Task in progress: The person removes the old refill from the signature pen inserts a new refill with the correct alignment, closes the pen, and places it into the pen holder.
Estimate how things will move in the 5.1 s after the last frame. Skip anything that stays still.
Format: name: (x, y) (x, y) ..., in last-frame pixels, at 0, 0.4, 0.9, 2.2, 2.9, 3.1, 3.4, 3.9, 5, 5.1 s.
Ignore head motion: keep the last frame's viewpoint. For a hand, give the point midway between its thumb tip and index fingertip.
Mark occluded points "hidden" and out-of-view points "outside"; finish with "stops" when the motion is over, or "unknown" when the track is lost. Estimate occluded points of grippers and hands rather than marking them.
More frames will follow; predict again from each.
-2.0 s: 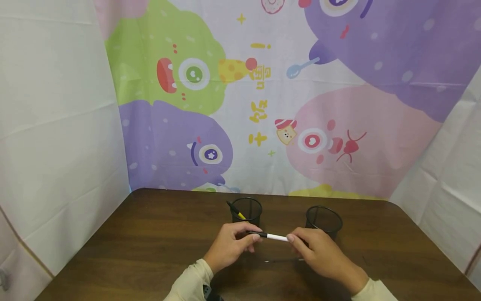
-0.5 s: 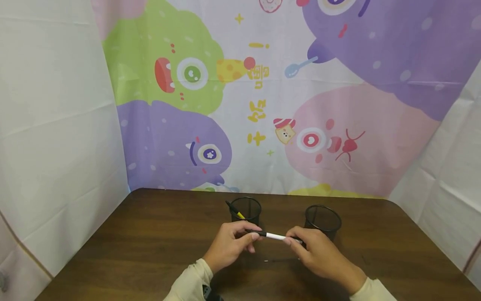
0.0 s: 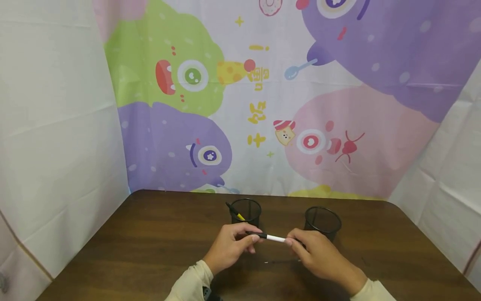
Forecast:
white pen with black grip: (274, 238) (274, 239) (275, 240) (274, 241) (273, 238) (272, 238) (272, 240) (271, 239) (263, 233) (262, 232)
left hand: (258, 231) (258, 231) (259, 232) (259, 231) (262, 226) (264, 227) (265, 228) (264, 226) (255, 220) (254, 218)

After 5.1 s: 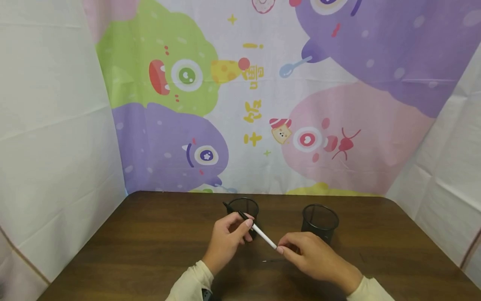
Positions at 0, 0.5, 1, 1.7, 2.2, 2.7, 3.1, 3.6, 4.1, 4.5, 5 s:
white pen with black grip: (259, 231) (254, 229) (248, 223) (239, 216) (231, 209) (229, 207) (227, 208) (229, 211) (229, 212) (230, 212) (233, 213)
left hand: (251, 218) (246, 214) (240, 210) (231, 205) (222, 201) (219, 199) (219, 200) (223, 203) (223, 202) (221, 197) (220, 198)

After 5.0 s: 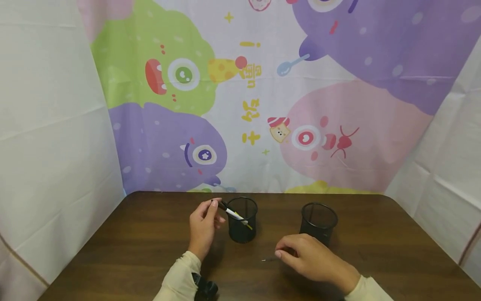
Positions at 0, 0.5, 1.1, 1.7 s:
white pen with black grip: (232, 213) (236, 216) (238, 219) (238, 221)

